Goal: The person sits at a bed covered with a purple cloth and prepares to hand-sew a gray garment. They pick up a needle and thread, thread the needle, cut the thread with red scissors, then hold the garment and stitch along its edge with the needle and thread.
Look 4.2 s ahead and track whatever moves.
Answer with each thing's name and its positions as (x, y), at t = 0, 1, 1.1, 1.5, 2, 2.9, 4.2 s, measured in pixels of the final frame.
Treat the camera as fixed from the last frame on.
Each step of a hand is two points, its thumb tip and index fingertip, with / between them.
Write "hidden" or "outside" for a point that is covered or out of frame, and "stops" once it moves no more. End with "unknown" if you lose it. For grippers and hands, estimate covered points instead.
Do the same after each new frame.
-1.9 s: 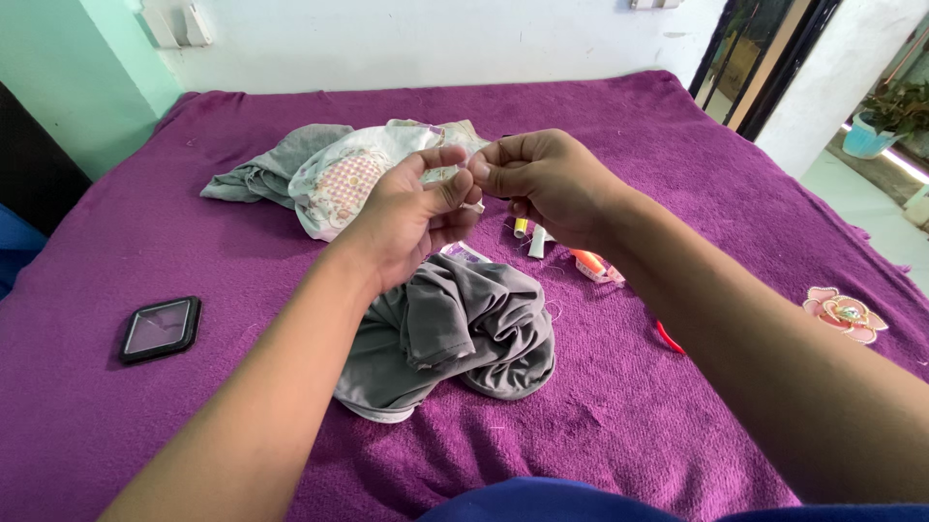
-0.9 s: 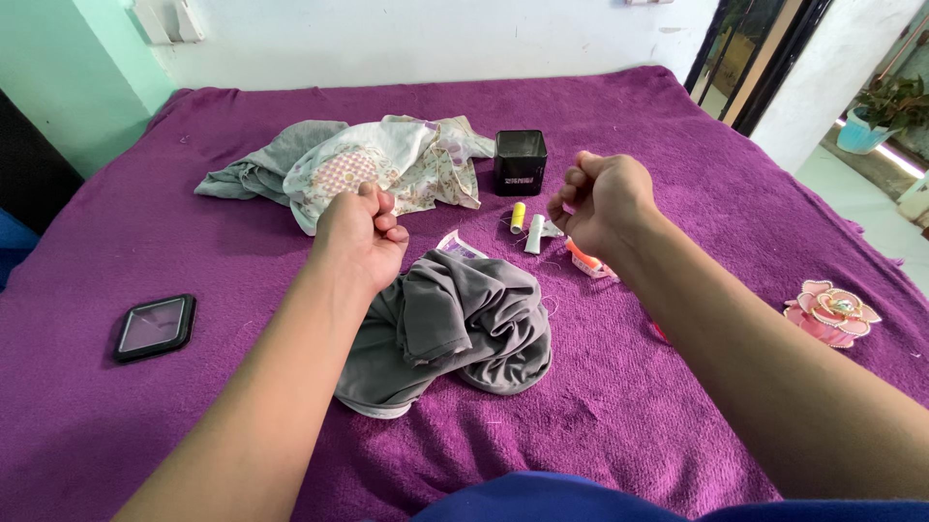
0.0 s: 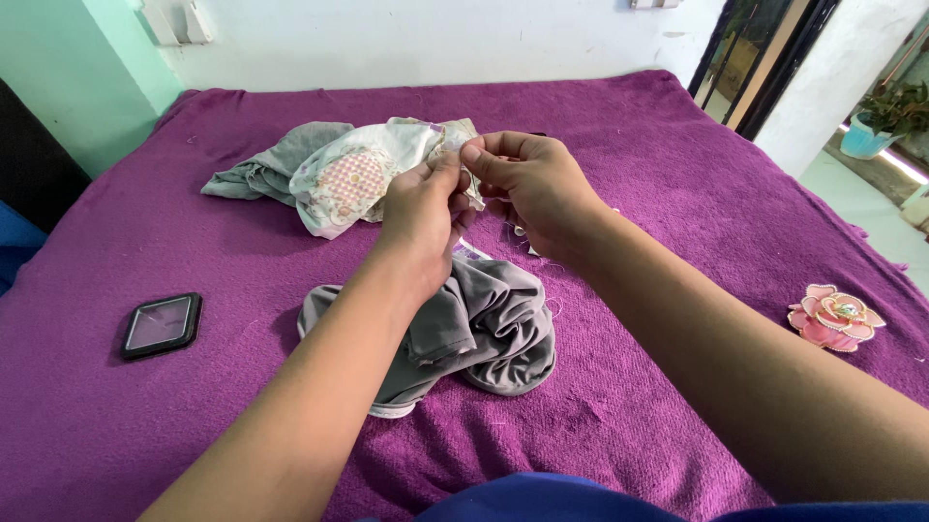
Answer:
sewing needle with thread: (462, 154) (469, 152) (468, 152) (410, 160) (387, 155) (463, 161) (478, 152)
left hand: (452, 152)/(467, 171) (461, 155)/(469, 178) (462, 156)/(470, 180) (409, 165)/(407, 183) (382, 152)/(377, 169) (456, 161)/(467, 183) (472, 154)/(476, 165)
right hand: (470, 146)/(461, 156) (479, 142)/(466, 162) (477, 142)/(469, 161) (568, 139)/(549, 154) (572, 131)/(576, 137) (471, 163)/(469, 161) (487, 142)/(475, 157)

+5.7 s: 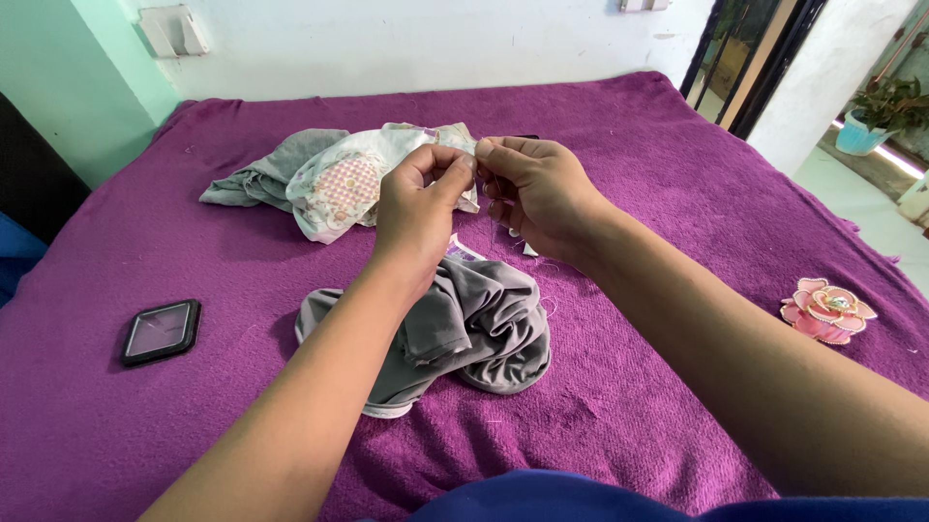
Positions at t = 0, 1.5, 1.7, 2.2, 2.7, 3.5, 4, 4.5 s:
sewing needle with thread: (476, 155) (448, 158) (451, 162) (463, 165) (474, 158) (484, 138) (475, 147) (466, 150)
left hand: (468, 159)/(475, 168) (431, 165)/(426, 172) (445, 165)/(445, 173) (461, 170)/(455, 177) (468, 162)/(455, 164) (456, 143)/(459, 152) (458, 158)/(467, 168) (451, 160)/(456, 169)
right hand: (485, 143)/(472, 157) (463, 153)/(462, 153) (462, 158)/(460, 159) (463, 159)/(462, 173) (476, 149)/(472, 165) (510, 129)/(506, 149) (482, 120)/(475, 138) (508, 129)/(484, 144)

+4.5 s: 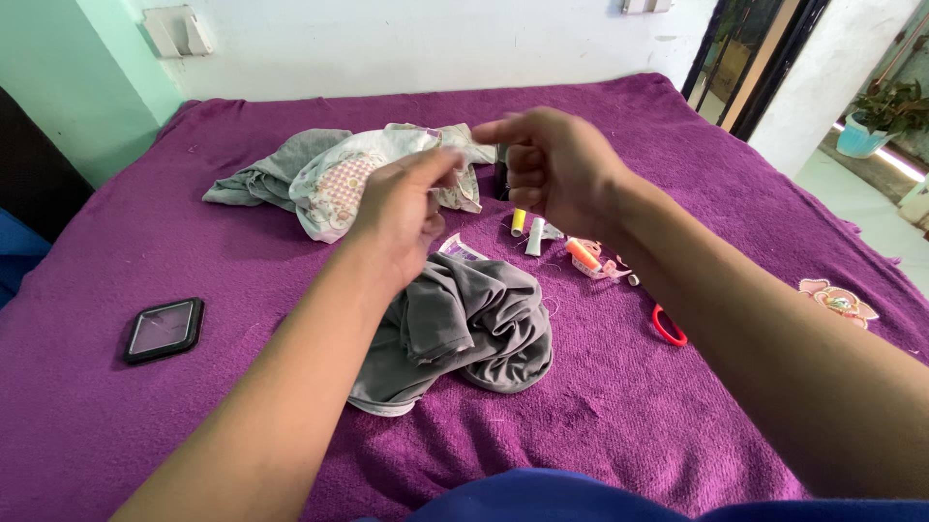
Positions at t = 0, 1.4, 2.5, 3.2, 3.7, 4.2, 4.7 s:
sewing needle with thread: (467, 146) (435, 148) (451, 164) (481, 166) (499, 168) (490, 172) (496, 152)
left hand: (452, 156)/(457, 166) (419, 149)/(421, 153) (442, 156)/(431, 158) (473, 167)/(460, 168) (497, 172)/(482, 174) (484, 166)/(470, 167) (487, 154)/(490, 152)
right hand: (510, 126)/(485, 141) (451, 148)/(446, 149) (462, 169)/(463, 176) (493, 160)/(486, 173) (508, 165)/(503, 178) (495, 185)/(497, 199) (502, 152)/(499, 166)

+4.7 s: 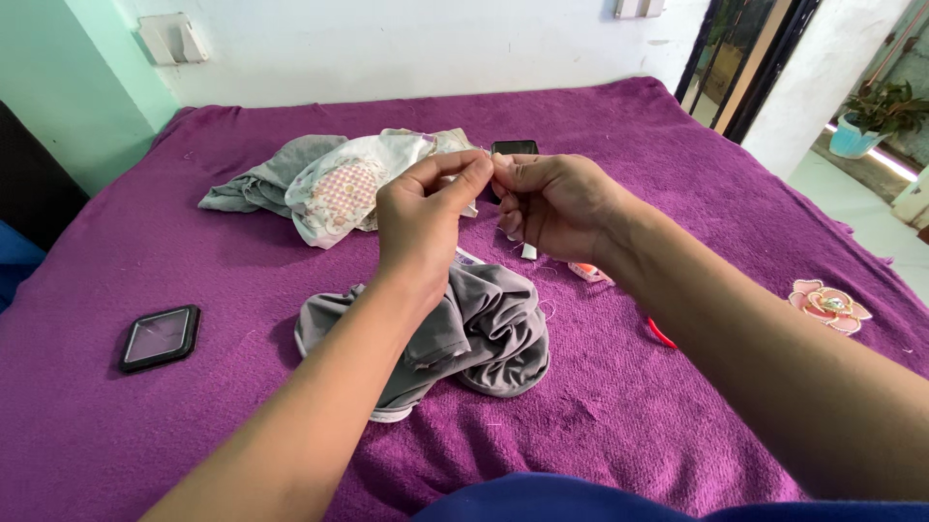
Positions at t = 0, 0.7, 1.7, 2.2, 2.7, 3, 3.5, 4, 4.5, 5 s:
gray garment: (453, 334) (453, 334) (453, 334) (453, 334) (453, 334) (403, 243) (408, 188) (416, 194) (395, 200) (397, 247)
sewing needle with thread: (492, 158) (482, 164) (609, 116) (582, 152) (513, 131) (543, 74) hidden hidden hidden hidden
left hand: (483, 161)/(487, 159) (482, 178)/(492, 180) (391, 254)/(383, 251) (374, 254)/(361, 254) (401, 250)/(397, 264) (423, 249)/(423, 258) (465, 188)/(466, 168) (405, 180)/(403, 164) (387, 201)/(387, 178) (459, 199)/(458, 201)
right hand: (499, 158)/(495, 172) (491, 161)/(482, 168) (624, 118)/(624, 110) (595, 154)/(589, 140) (526, 126)/(515, 141) (547, 63)/(546, 89) (463, 141)/(453, 167) (534, 173)/(555, 143) (517, 182)/(530, 155) (481, 216)/(493, 171)

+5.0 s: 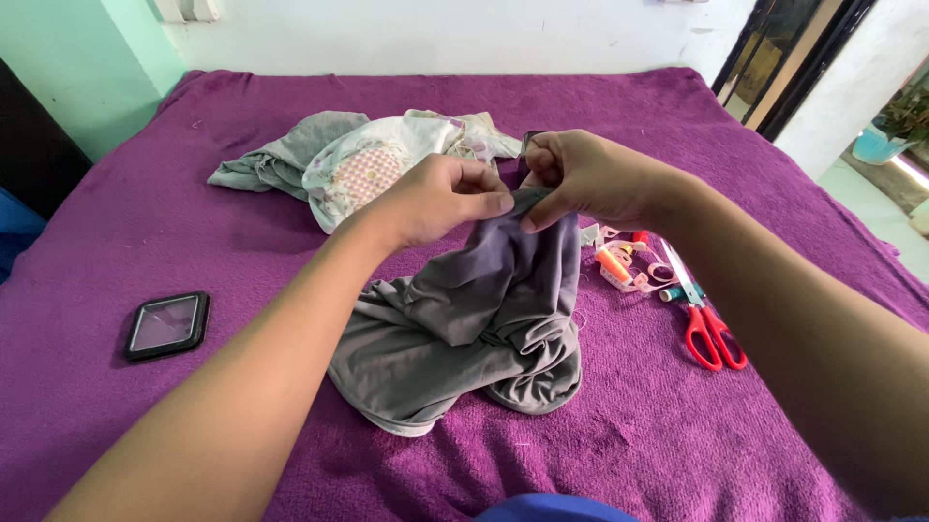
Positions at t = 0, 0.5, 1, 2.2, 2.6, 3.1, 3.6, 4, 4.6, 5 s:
gray garment: (476, 312) (483, 305) (486, 305) (487, 312) (487, 310) (491, 313) (492, 310) (499, 311) (494, 316) (482, 316)
sewing needle with thread: hidden (559, 151) hidden (516, 187) (514, 182) (518, 175) (531, 176) (537, 165) (567, 124) (605, 108)
left hand: (507, 206)/(504, 207) (503, 190)/(493, 186) (514, 179)/(517, 178) (491, 179)/(503, 187) (502, 174)/(507, 183) (515, 179)/(506, 176) (512, 176)/(521, 180) (514, 171)/(528, 174) (502, 188)/(503, 192) (455, 192)/(457, 195)
right hand: (531, 228)/(551, 177) (562, 175)/(589, 144) (550, 180)/(585, 161) (532, 191)/(529, 184) (533, 187)/(533, 180) (533, 184)/(531, 169) (541, 180)/(535, 171) (544, 170)/(533, 144) (565, 127)/(560, 132) (607, 116)/(606, 126)

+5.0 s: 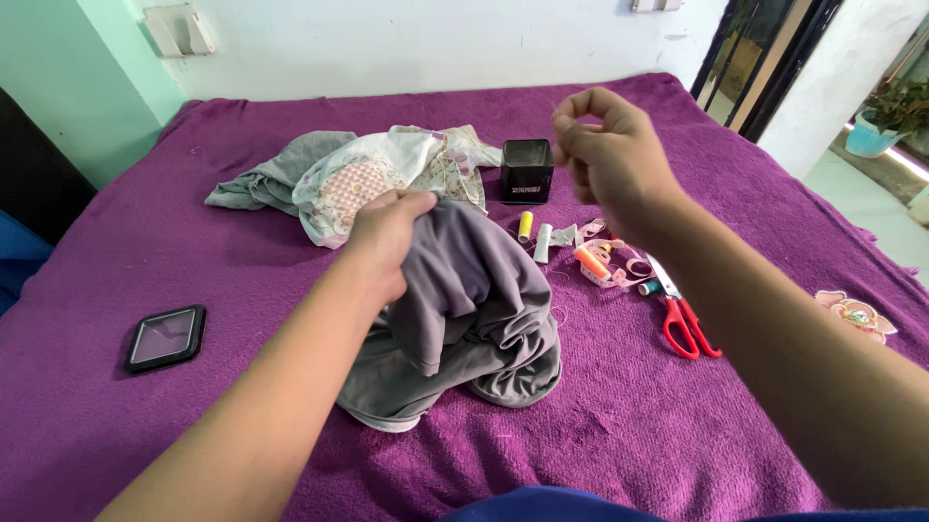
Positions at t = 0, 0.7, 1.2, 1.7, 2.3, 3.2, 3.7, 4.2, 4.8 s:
sewing needle with thread: (555, 113) (500, 189) (483, 193) (483, 194) (481, 187) (488, 190) (490, 185) (464, 196) (507, 123)
left hand: (430, 197)/(432, 200) (452, 190)/(459, 194) (457, 188)/(468, 196) (463, 187)/(472, 199) (475, 181)/(465, 186) (470, 179)/(479, 192) (470, 179)/(483, 194) (465, 191)/(478, 198) (441, 196)/(451, 197)
right hand: (557, 120)/(557, 129) (514, 187)/(514, 189) (495, 194)/(497, 191) (496, 195)/(498, 189) (497, 192)/(496, 183) (501, 193)/(497, 190) (498, 187)/(494, 191) (476, 202)/(476, 196) (512, 124)/(511, 133)

